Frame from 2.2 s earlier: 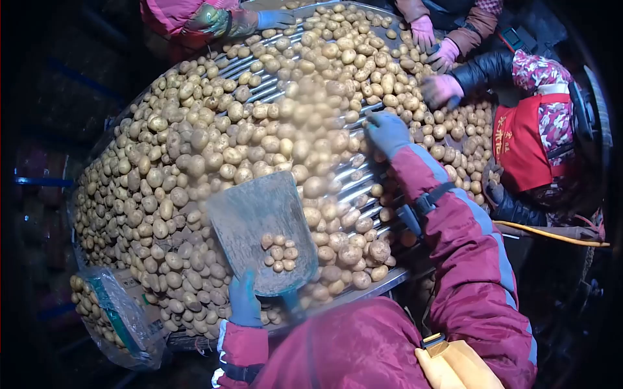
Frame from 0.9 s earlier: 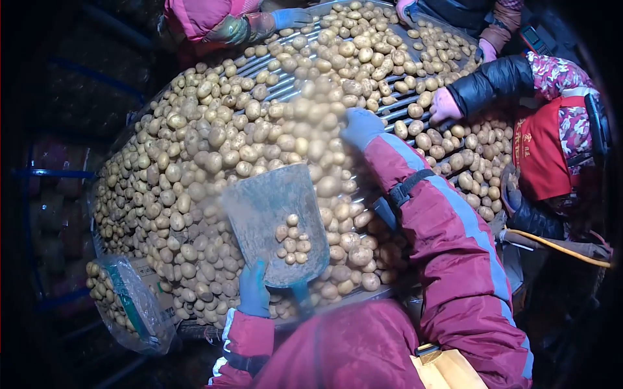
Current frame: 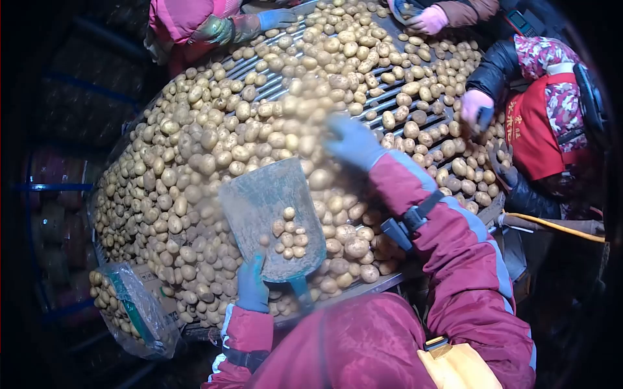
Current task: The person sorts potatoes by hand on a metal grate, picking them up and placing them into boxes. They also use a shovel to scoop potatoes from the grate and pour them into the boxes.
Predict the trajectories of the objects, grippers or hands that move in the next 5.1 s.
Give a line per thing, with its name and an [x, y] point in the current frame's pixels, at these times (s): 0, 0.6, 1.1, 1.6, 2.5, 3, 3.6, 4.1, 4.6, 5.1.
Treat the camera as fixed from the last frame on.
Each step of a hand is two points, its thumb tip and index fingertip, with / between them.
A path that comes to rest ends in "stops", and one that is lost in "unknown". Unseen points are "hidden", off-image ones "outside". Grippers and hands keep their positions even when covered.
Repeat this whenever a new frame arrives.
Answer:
teal plastic scoop: [273, 221] [273, 221] [277, 225] [279, 225] [275, 219] [277, 218] [264, 231] [264, 238] stops
left hand: [259, 252]/[264, 244] [257, 255]/[264, 246] [261, 258]/[267, 249] [263, 259]/[269, 251] [260, 251]/[267, 243] [260, 252]/[265, 242] [251, 254]/[237, 232] [312, 284]/[312, 262] [270, 271]/[270, 257] [255, 284]/[266, 283]
right hand: [326, 145]/[326, 126] [349, 145]/[348, 139] [343, 137]/[347, 133] [343, 147]/[344, 142] [357, 157]/[355, 153] [368, 182]/[374, 187] [336, 205]/[304, 226] [295, 289]/[279, 290] [308, 256]/[301, 268] [351, 164]/[348, 164]

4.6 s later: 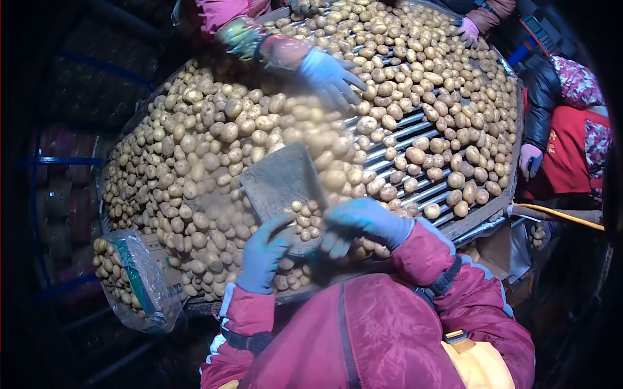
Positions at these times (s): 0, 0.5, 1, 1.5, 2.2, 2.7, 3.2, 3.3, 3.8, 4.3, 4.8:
dark brown potato: hidden hidden hidden hidden hidden hidden hidden hidden [398, 171] [387, 224] [437, 288]
left hand: [290, 233]/[290, 220] [270, 250]/[280, 251] [277, 233]/[277, 228] [275, 233]/[274, 223] [270, 228]/[272, 226] [271, 230]/[273, 226] [272, 229]/[273, 224] [271, 228]/[274, 224] [271, 227]/[273, 223] [271, 226]/[272, 222] [270, 217]/[278, 214]
right hand: [332, 213]/[323, 229] [374, 136]/[370, 138] [368, 141]/[371, 138] [353, 157]/[355, 151] [370, 143]/[367, 151] [367, 145]/[370, 137] [362, 141]/[369, 132] [359, 141]/[367, 134] [405, 147]/[385, 153] [397, 188]/[388, 193] [444, 259]/[442, 245]

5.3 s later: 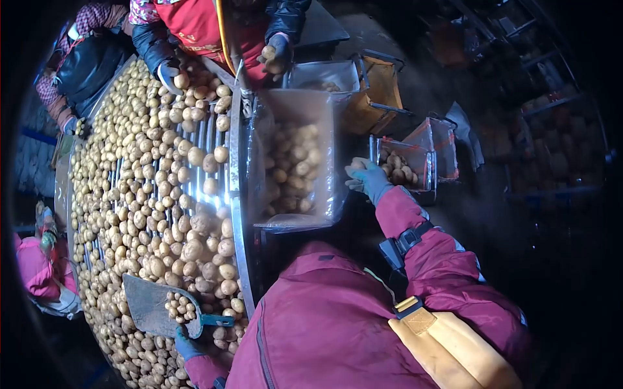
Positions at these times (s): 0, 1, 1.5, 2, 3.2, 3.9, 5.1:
teal plastic scoop: [162, 307] [165, 307] [162, 328] [160, 324] [167, 331] [169, 337] [170, 341]
left hand: [177, 326]/[183, 316] [179, 330]/[183, 326] [179, 348]/[181, 343] [177, 343]/[178, 338] [184, 349]/[185, 343] [187, 356]/[189, 350] [188, 357]/[189, 352]
right hand: [350, 170]/[354, 160] [255, 174]/[255, 184] [164, 289]/[151, 283] [170, 213]/[156, 208] [160, 250]/[152, 244] [171, 248]/[164, 246] [138, 203]/[131, 195]

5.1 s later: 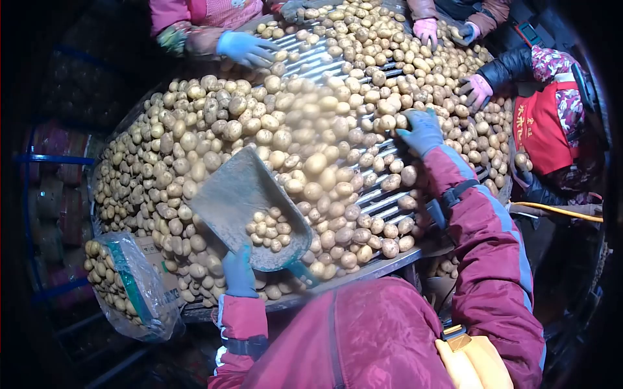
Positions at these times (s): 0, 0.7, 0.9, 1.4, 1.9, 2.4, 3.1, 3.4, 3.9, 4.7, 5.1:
teal plastic scoop: [250, 210] [256, 201] [252, 202] [253, 207] [249, 212] [252, 210] [264, 202] [266, 201] stops
left hand: [246, 243]/[247, 236] [250, 235]/[251, 229] [246, 236]/[247, 231] [247, 243]/[248, 238] [245, 246]/[247, 241] [246, 243]/[251, 243] [257, 236]/[258, 230] [259, 234]/[259, 228] [259, 234]/[260, 227] [264, 232]/[264, 227] [263, 233]/[264, 230]
right hand: [401, 130]/[404, 117] [348, 188]/[346, 170] [396, 164]/[394, 155] [364, 198]/[353, 188] [372, 165]/[378, 155] [354, 158]/[360, 153] [373, 173]/[366, 167] [404, 144]/[400, 139] [407, 128]/[392, 140] [399, 157]/[393, 152] [389, 145]/[389, 143]

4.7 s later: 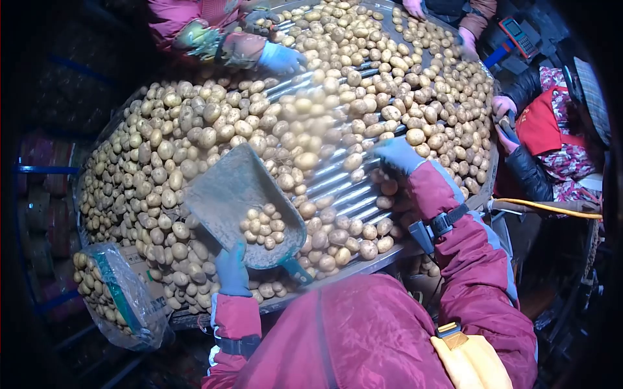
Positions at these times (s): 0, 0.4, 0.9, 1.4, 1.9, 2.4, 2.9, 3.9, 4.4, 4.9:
teal plastic scoop: [245, 207] [244, 208] [247, 208] [250, 208] [251, 210] [254, 208] [258, 205] [265, 204] stops
left hand: [240, 240]/[241, 235] [239, 241]/[241, 238] [242, 241]/[242, 237] [245, 242]/[246, 237] [246, 244]/[247, 239] [249, 241]/[250, 238] [253, 238]/[252, 235] [259, 238]/[257, 234] stops
right hand: [375, 158]/[369, 154] [365, 146]/[366, 144] [362, 145]/[356, 138] [355, 142]/[357, 147] [350, 124]/[347, 116] [350, 145]/[347, 137] [366, 146]/[360, 142] [347, 150]/[351, 144] [361, 145]/[359, 142] [340, 161]/[340, 154]

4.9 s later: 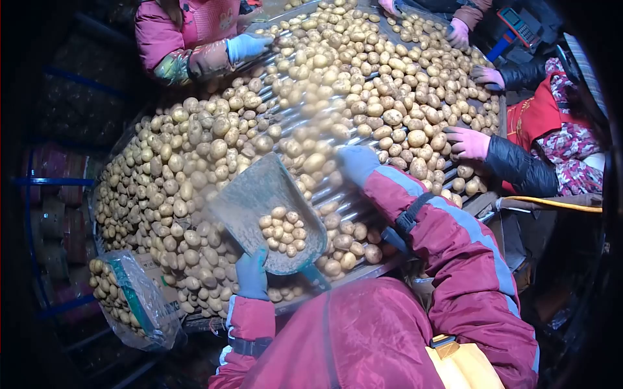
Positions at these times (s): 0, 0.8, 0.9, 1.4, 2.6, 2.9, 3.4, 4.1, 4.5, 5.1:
teal plastic scoop: [269, 214] [265, 217] [260, 217] [239, 222] [232, 241] [236, 239] [237, 244] [248, 235] [249, 235] [253, 228]
left hand: [262, 245]/[263, 242] [258, 247]/[260, 244] [255, 249]/[257, 245] [239, 255]/[240, 251] [233, 271]/[237, 269] [236, 269]/[240, 267] [237, 274]/[242, 272] [245, 264]/[250, 265] [249, 264]/[253, 266] [250, 256]/[254, 256]
right hand: [341, 167]/[342, 159] [330, 145]/[326, 141] [311, 167]/[308, 161] [295, 187]/[292, 176] [347, 113]/[349, 107] [290, 179]/[286, 168] [356, 98]/[361, 89] [297, 177]/[301, 170] [303, 174]/[307, 170] [319, 158]/[311, 162]

